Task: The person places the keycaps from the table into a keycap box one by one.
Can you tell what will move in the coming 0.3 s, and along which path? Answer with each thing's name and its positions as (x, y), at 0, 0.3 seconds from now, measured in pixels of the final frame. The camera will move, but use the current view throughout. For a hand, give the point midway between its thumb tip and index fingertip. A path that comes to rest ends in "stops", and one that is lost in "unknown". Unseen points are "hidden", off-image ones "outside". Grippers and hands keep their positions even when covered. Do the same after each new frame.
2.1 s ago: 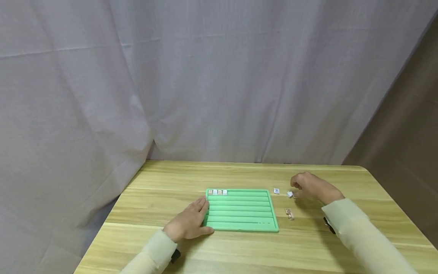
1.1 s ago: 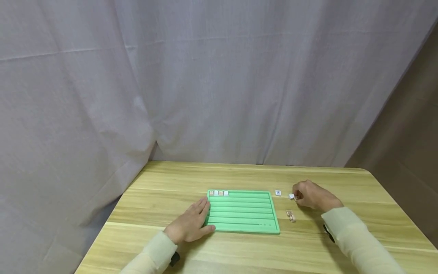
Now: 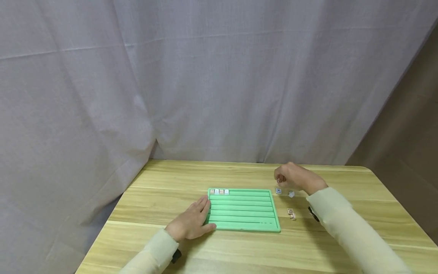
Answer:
pink keycap: (279, 180) (270, 175)
right hand: (285, 183) (277, 178)

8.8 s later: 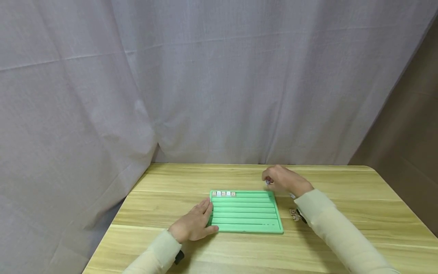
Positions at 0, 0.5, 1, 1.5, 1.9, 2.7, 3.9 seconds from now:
white keycap: (268, 182) (265, 181) (260, 180) (252, 183) (246, 187) (239, 192) (238, 193)
right hand: (272, 185) (269, 184) (265, 184) (259, 185) (254, 188) (247, 193) (246, 195)

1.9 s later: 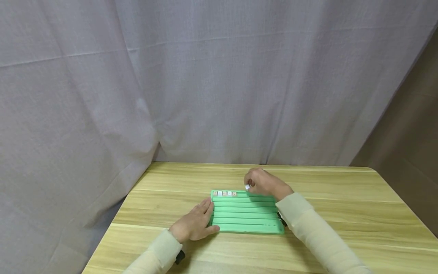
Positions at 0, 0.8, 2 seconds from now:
white keycap: (247, 187) (241, 192) (239, 193)
right hand: (255, 188) (249, 193) (247, 195)

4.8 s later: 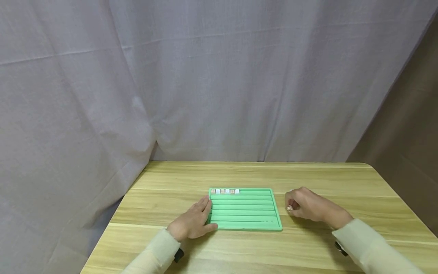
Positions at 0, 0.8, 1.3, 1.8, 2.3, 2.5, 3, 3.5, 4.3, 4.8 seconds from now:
pink keycap: (289, 208) (270, 198) (261, 194) (253, 189) (247, 188) (245, 188) (243, 189) stops
right hand: (295, 210) (277, 198) (268, 195) (260, 192) (254, 190) (251, 189) stops

